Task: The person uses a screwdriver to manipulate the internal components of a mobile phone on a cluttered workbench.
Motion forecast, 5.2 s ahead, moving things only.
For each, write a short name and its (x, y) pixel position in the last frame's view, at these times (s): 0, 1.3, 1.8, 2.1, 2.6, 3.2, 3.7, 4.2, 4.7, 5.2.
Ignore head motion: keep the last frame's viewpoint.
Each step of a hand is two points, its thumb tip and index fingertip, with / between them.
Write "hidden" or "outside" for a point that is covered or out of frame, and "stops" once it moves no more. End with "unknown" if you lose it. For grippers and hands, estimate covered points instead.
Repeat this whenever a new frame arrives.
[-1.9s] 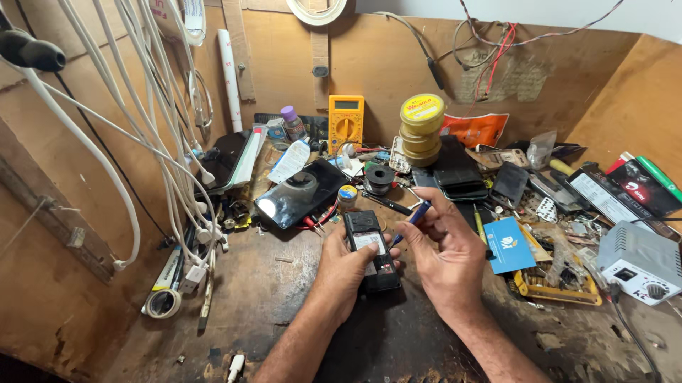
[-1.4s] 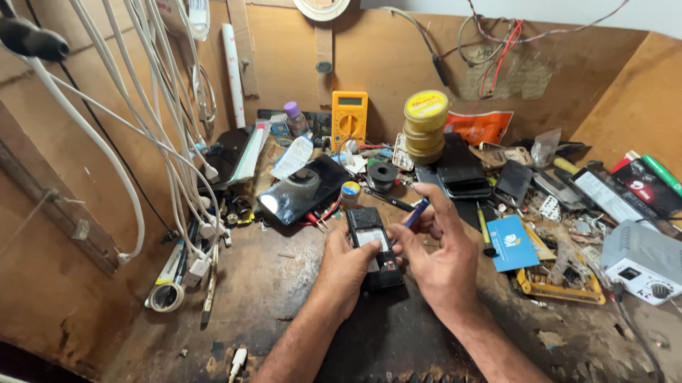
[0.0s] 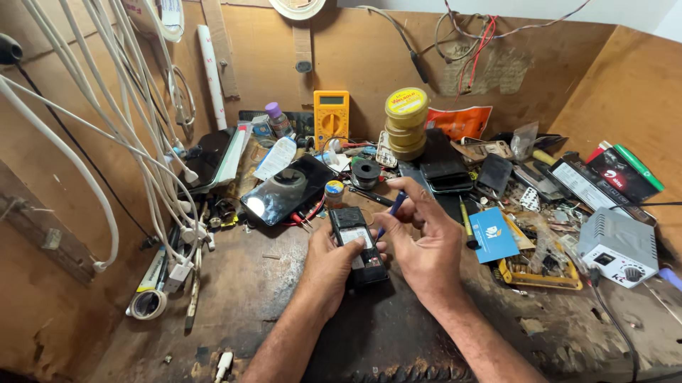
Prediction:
right hand: (378, 217)/(389, 178) (379, 215)/(389, 180) (376, 218)/(385, 178) (383, 222)/(392, 178) (376, 225)/(390, 183) (383, 210)/(390, 177) (387, 208)/(396, 173) (385, 214)/(397, 174) (388, 206)/(399, 168) (386, 210)/(400, 168)

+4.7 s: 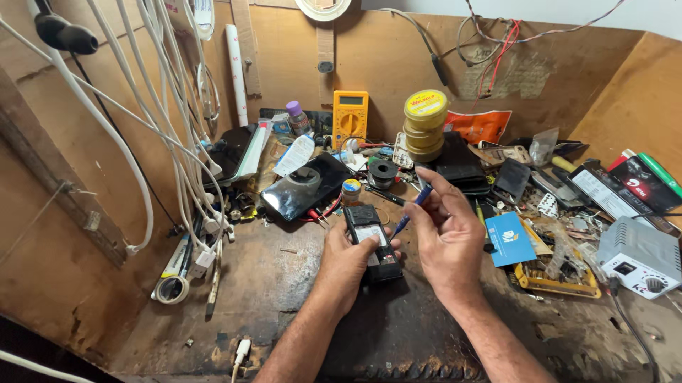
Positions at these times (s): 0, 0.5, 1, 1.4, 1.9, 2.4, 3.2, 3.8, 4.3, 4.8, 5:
black mobile phone with open back: (373, 244) (372, 245) (373, 243) (382, 235) (412, 222) (376, 227) (370, 220) (372, 223) stops
blue precision screwdriver: (412, 210) (409, 208) (434, 211) (458, 216) (463, 218) (451, 218) (401, 227) (382, 244) (388, 243) (391, 243) (385, 242)
left hand: (377, 236)/(373, 219) (379, 237)/(375, 215) (378, 236)/(373, 219) (375, 207)/(388, 196) (429, 216)/(408, 188) (351, 200)/(382, 205) (345, 203)/(373, 199) (354, 205)/(371, 202) (356, 203)/(373, 203) (358, 203)/(375, 204) (355, 206)/(378, 207)
right hand: (406, 205)/(419, 168) (404, 210)/(419, 169) (439, 208)/(462, 167) (463, 213)/(483, 179) (466, 216)/(491, 187) (451, 217)/(467, 184) (388, 237)/(416, 189) (374, 256)/(383, 216) (381, 246)/(388, 212) (383, 248)/(389, 215) (374, 259)/(388, 215)

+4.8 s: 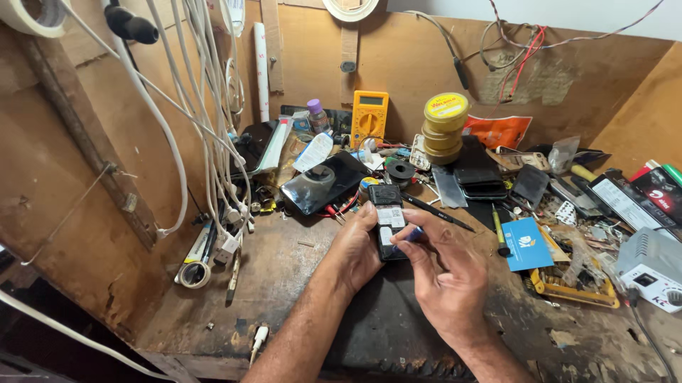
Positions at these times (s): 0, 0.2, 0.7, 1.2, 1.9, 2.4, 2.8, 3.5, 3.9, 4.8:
black mobile phone with open back: (390, 221) (390, 221) (390, 222) (391, 223) (391, 223) (392, 223) (391, 224) (392, 222) (393, 224) (444, 200)
blue precision screwdriver: (410, 237) (404, 236) (407, 231) (406, 234) (406, 235) (408, 232) (410, 225) (413, 220) (453, 223) (493, 231)
left hand: (375, 199)/(393, 201) (373, 203)/(395, 204) (375, 202)/(394, 201) (375, 203)/(395, 200) (373, 204)/(392, 201) (373, 203)/(395, 198) (377, 204)/(395, 200) (376, 202)/(397, 200) (375, 204)/(394, 203) (462, 225)/(434, 185)
right hand: (402, 242)/(410, 210) (393, 253)/(408, 209) (393, 241)/(404, 207) (404, 228)/(411, 199) (407, 230)/(411, 202) (413, 235)/(415, 197) (403, 235)/(412, 196) (401, 238)/(418, 193) (454, 223)/(482, 181) (492, 226)/(524, 201)

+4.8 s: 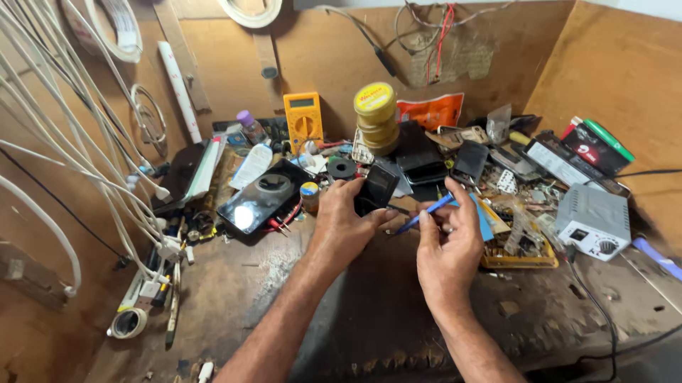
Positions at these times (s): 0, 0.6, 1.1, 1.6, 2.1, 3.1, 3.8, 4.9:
black mobile phone with open back: (375, 191) (323, 206) (324, 226) (324, 228) (328, 228) (334, 229) (333, 230) (338, 234)
blue precision screwdriver: (423, 214) (400, 211) (394, 217) (375, 219) (371, 228) (376, 236) (376, 233) (373, 231)
left hand: (395, 212)/(363, 178) (320, 194)/(327, 195) (330, 223)/(323, 205) (328, 228)/(323, 206) (332, 228)/(330, 210) (339, 231)/(339, 209) (337, 232)/(336, 208) (343, 233)/(338, 212)
right hand: (422, 209)/(445, 179) (392, 219)/(409, 178) (386, 221)/(418, 178) (368, 229)/(386, 187) (361, 234)/(368, 195) (377, 240)/(377, 205) (373, 232)/(374, 202) (364, 238)/(365, 206)

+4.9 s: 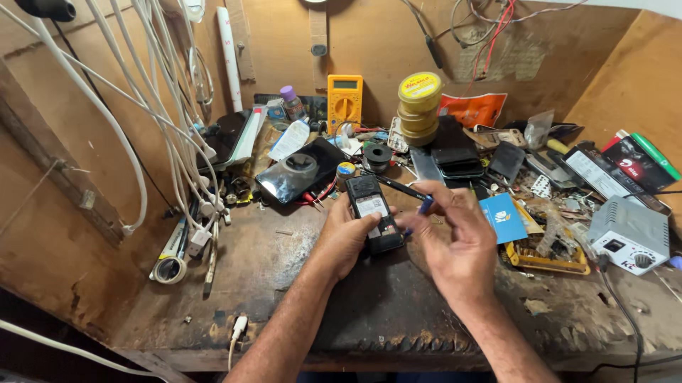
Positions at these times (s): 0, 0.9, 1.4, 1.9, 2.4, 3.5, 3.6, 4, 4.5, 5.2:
black mobile phone with open back: (374, 215) (377, 215) (377, 214) (377, 214) (373, 212) (396, 181) (397, 185) (379, 167) (379, 225) (383, 240)
blue precision screwdriver: (420, 213) (419, 216) (420, 211) (426, 212) (450, 206) (454, 214) (452, 213) (467, 209) (453, 201) (428, 164)
left hand: (380, 215)/(376, 194) (380, 217)/(380, 195) (379, 217)/(379, 194) (380, 214)/(378, 196) (378, 212)/(376, 192) (410, 186)/(418, 169) (407, 188)/(415, 173) (391, 174)/(388, 157) (380, 220)/(386, 197) (398, 228)/(401, 198)
right hand: (408, 218)/(416, 186) (420, 216)/(423, 181) (408, 222)/(422, 182) (422, 212)/(434, 174) (445, 209)/(473, 169) (447, 211)/(475, 179) (448, 212)/(475, 182) (463, 206)/(495, 179) (446, 206)/(473, 164) (416, 172)/(453, 129)

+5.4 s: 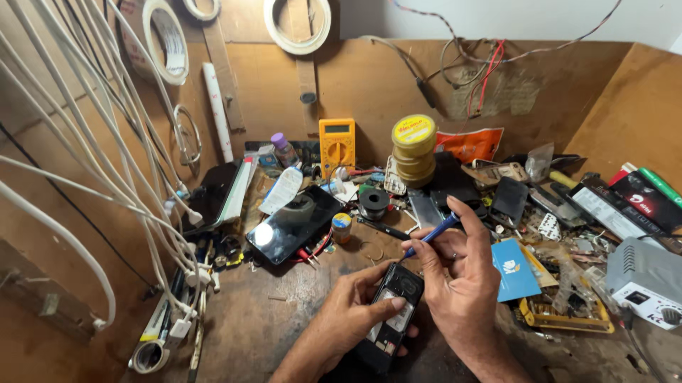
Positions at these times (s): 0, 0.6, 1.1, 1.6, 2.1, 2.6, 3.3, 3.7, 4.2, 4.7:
black mobile phone with open back: (390, 317) (390, 323) (392, 331) (387, 330) (390, 331) (391, 328) (388, 332) (390, 328) (389, 328) (387, 319)
blue precision screwdriver: (429, 237) (422, 243) (415, 251) (413, 254) (405, 266) (406, 263) (409, 260) (426, 249) (425, 250) (404, 242)
left hand: (405, 303)/(410, 266) (404, 310)/(411, 280) (406, 316)/(415, 293) (404, 317)/(409, 305) (406, 318)/(410, 306) (406, 317)/(407, 293) (406, 318)/(409, 307) (405, 316)/(405, 281) (403, 318)/(400, 272) (399, 305)/(397, 271)
right hand: (416, 244)/(452, 199) (410, 247)/(438, 205) (400, 260)/(423, 212) (399, 260)/(420, 214) (392, 272)/(414, 223) (401, 265)/(417, 218) (402, 266)/(420, 216) (411, 256)/(450, 206) (409, 257)/(447, 209) (394, 249)/(413, 197)

